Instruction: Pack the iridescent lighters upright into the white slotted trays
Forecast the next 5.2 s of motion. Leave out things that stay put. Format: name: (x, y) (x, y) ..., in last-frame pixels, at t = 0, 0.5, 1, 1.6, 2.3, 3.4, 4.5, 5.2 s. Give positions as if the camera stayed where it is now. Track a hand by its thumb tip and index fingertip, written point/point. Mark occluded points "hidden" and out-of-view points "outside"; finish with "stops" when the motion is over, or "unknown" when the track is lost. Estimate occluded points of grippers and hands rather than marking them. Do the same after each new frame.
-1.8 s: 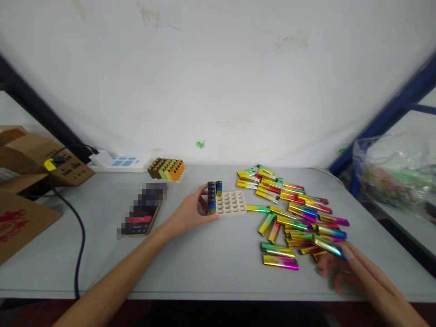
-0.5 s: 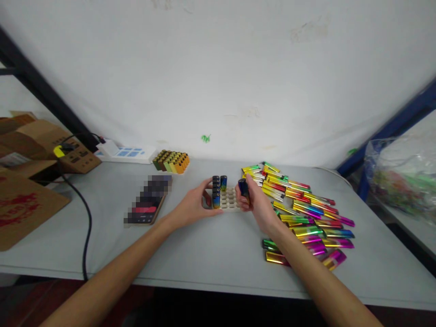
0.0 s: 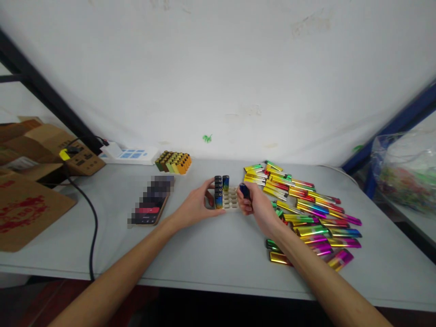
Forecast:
blue-gold iridescent lighter: (245, 192) (235, 190) (228, 187) (225, 183) stops
blue-gold iridescent lighter: (312, 209) (312, 209) (312, 209) (312, 209) (309, 207) (248, 184) (241, 192) (226, 194)
right hand: (241, 182)/(241, 198) (235, 184)/(234, 185) (229, 188)/(226, 184) (251, 185)/(252, 186) (317, 209)/(315, 207) (245, 181)/(238, 178) (240, 184)/(238, 188) (226, 191)/(229, 192)

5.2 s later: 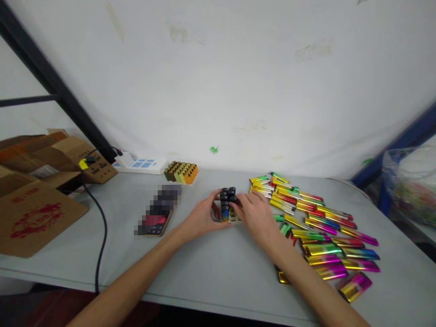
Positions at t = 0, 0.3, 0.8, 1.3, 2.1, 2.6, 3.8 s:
blue-gold iridescent lighter: (325, 222) (325, 222) (325, 222) (324, 216) (331, 199) (290, 178) (253, 205)
right hand: (232, 203)/(235, 204) (240, 209)/(242, 200) (338, 218)/(334, 216) (336, 222)/(331, 220) (336, 205)/(334, 201) (285, 171)/(283, 174) (251, 194)/(243, 200)

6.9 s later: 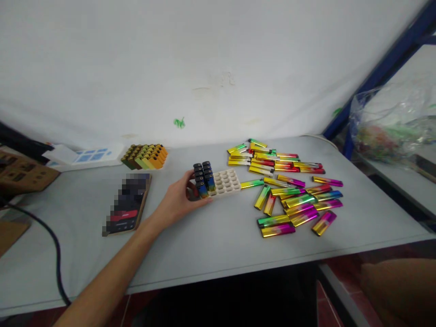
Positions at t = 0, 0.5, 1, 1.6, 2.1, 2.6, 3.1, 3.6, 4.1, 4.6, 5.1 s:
blue-gold iridescent lighter: (328, 195) (328, 195) (327, 194) (326, 192) (326, 175) (275, 141) (221, 169) (227, 178) (212, 178) (205, 187) (204, 188)

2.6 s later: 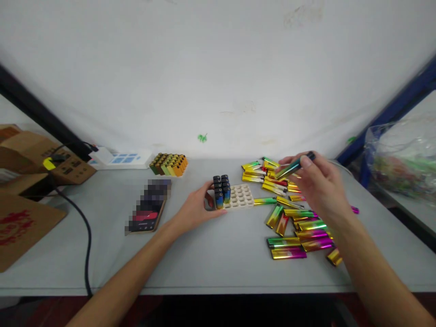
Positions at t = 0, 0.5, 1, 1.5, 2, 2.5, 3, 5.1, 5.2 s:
white slotted tray: (237, 197) (233, 198) (234, 198) (233, 200) (230, 203) (233, 197) (236, 198) (237, 204) (238, 204)
blue-gold iridescent lighter: (295, 165) (248, 184) (250, 192) (239, 191) (230, 199) (226, 199) (229, 205) stops
silver-gold iridescent lighter: (274, 189) (274, 189) (274, 189) (274, 189) (274, 189) (274, 189) (274, 189) (256, 183) (249, 185)
right hand: (299, 160)/(293, 163) (245, 182)/(242, 189) (241, 189)/(250, 206) (235, 193)/(235, 194) (228, 201)/(232, 199) (226, 211)/(232, 203) (276, 182)/(278, 184) (247, 180)/(251, 190) (244, 183)/(246, 191)

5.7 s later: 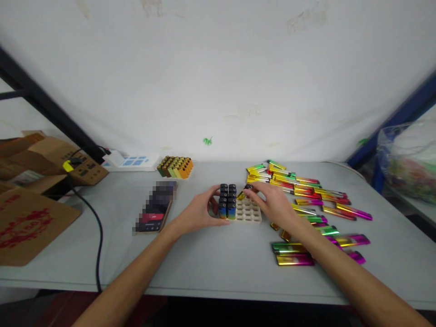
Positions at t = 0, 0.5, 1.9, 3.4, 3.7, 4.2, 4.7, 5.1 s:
silver-gold iridescent lighter: hidden hidden (275, 182) (264, 186) (255, 190) (244, 195) (245, 195) (240, 194)
right hand: (244, 190)/(247, 196) (250, 192)/(245, 182) (278, 186)/(279, 184) (261, 176)/(254, 191) (252, 186)/(250, 190) (246, 193)/(249, 190) (242, 196)/(246, 193) (240, 199)/(241, 195)

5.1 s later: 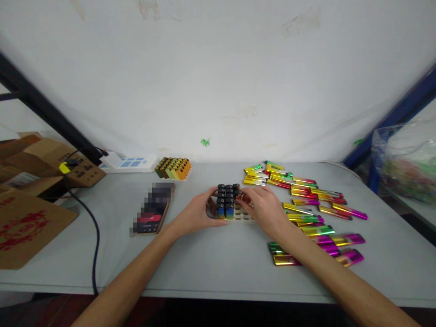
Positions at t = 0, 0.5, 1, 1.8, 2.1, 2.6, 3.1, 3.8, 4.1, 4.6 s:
silver-gold iridescent lighter: (255, 183) (255, 183) (255, 183) (257, 181) (263, 180) (263, 184) (262, 193) (249, 204) (242, 199) (239, 200)
right hand: (238, 200)/(239, 196) (237, 202)/(239, 198) (286, 181)/(285, 181) (263, 183)/(262, 182) (271, 169)/(267, 173) (263, 174)/(258, 185) (258, 186)/(266, 201) (244, 193)/(249, 200) (242, 196)/(244, 195) (235, 207)/(244, 205)

